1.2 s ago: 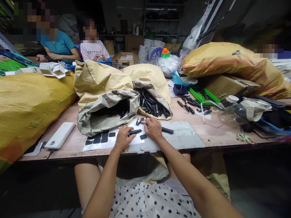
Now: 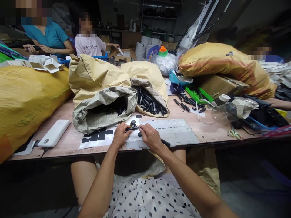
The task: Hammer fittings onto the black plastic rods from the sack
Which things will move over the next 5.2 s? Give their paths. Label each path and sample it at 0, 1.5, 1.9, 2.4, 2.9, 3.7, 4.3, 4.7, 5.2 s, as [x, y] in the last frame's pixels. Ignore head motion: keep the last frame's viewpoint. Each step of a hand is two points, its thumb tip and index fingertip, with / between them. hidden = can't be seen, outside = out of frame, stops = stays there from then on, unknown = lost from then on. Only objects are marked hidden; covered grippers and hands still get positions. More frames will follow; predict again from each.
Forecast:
small hammer with black grip: [150, 134] [152, 124] [152, 124] [151, 123] [151, 123] [153, 137] [153, 128] [151, 123] [151, 122]
black plastic rod: hidden hidden hidden [117, 109] [131, 130] [130, 130] [132, 129] [132, 131] [141, 164]
left hand: [131, 130]/[132, 129] [138, 156]/[138, 157] [141, 143]/[140, 146] [120, 109]/[118, 110] [133, 132]/[133, 129] [133, 131]/[133, 130] [134, 131]/[133, 130] [133, 132]/[133, 131] [143, 169]/[143, 164]
right hand: [140, 129]/[137, 127] [143, 121]/[142, 120] [143, 121]/[142, 120] [142, 121]/[141, 120] [143, 120]/[141, 119] [144, 130]/[139, 127] [142, 124]/[138, 120] [142, 120]/[140, 118] [142, 120]/[140, 119]

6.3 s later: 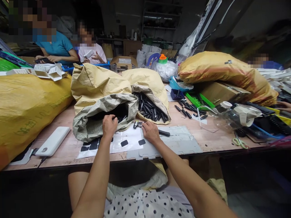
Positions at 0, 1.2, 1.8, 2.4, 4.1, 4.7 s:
small hammer with black grip: [151, 130] [151, 129] [152, 131] [153, 143] [152, 132] [152, 132]
black plastic rod: hidden [126, 132] [131, 136] [132, 136] hidden hidden
left hand: [116, 118]/[117, 118] [123, 134]/[125, 132] [131, 137]/[132, 135] [132, 137]/[134, 135] [140, 176]/[142, 176] [114, 117]/[114, 117]
right hand: [142, 127]/[141, 126] [142, 127]/[141, 126] [143, 127]/[140, 125] [143, 137]/[138, 133] [144, 129]/[142, 127] [143, 129]/[142, 127]

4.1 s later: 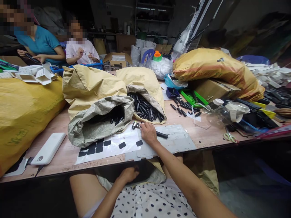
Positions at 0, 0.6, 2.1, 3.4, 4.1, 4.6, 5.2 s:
small hammer with black grip: [150, 131] [149, 132] [150, 131] [150, 146] [152, 133] stops
black plastic rod: hidden hidden [128, 139] [128, 138] [130, 138] [136, 167] hidden
left hand: [139, 175]/[141, 174] [111, 119]/[111, 118] [128, 141]/[130, 137] [129, 140]/[130, 137] [129, 140]/[130, 138] [135, 169]/[137, 167] [133, 172]/[134, 167]
right hand: [141, 128]/[139, 126] [141, 129]/[139, 127] [141, 128]/[140, 127] [141, 141]/[135, 136] [143, 129]/[139, 127] stops

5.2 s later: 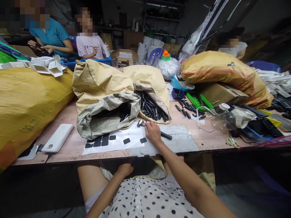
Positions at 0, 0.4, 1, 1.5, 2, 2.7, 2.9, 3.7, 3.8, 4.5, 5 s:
small hammer with black grip: [154, 130] [154, 130] [153, 130] [154, 133] [151, 146] [152, 130] [153, 129] stops
black plastic rod: hidden hidden [124, 126] [132, 135] [131, 135] [133, 135] [133, 136] hidden hidden hidden hidden
left hand: [133, 168]/[135, 163] [124, 124]/[126, 126] [124, 128]/[124, 126] [131, 136]/[131, 135] [132, 136]/[133, 135] [133, 137]/[133, 135] [133, 137]/[133, 135] [131, 166]/[135, 162] [132, 168]/[135, 163] [114, 117]/[113, 115] [131, 135]/[132, 133]
right hand: [146, 127]/[144, 125] [145, 127]/[143, 124] [145, 126]/[143, 124] [147, 126]/[143, 122] [143, 138]/[137, 133] [144, 126]/[140, 124] [145, 125]/[142, 123] [143, 125]/[141, 124] stops

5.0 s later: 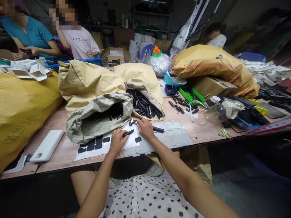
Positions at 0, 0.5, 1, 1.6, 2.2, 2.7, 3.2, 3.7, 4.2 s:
small hammer with black grip: [146, 126] [150, 131] [148, 140] [147, 133] [146, 126] stops
black plastic rod: [127, 133] [128, 133] [128, 133] [129, 132] [133, 159] [129, 165] hidden hidden hidden
left hand: [126, 135]/[127, 133] [127, 135]/[128, 133] [128, 135]/[129, 132] [128, 135]/[129, 133] [132, 161]/[133, 157] [131, 168]/[133, 165] [114, 117]/[115, 117] stops
right hand: [137, 124]/[136, 123] [142, 125]/[138, 121] [139, 135]/[133, 131] [138, 129]/[133, 124] [138, 124]/[136, 122] stops

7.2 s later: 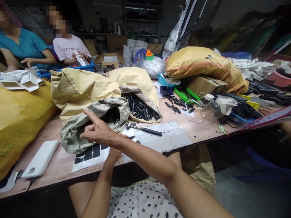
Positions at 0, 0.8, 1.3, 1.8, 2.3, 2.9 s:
small hammer with black grip: [145, 130] [145, 130] [145, 130] [145, 130] [146, 130] [147, 147]
right hand: [67, 142]/[81, 109] [71, 130]/[74, 121] [154, 105]/[163, 95] [214, 100]/[218, 90] [145, 132]/[142, 129] [148, 148]/[140, 141]

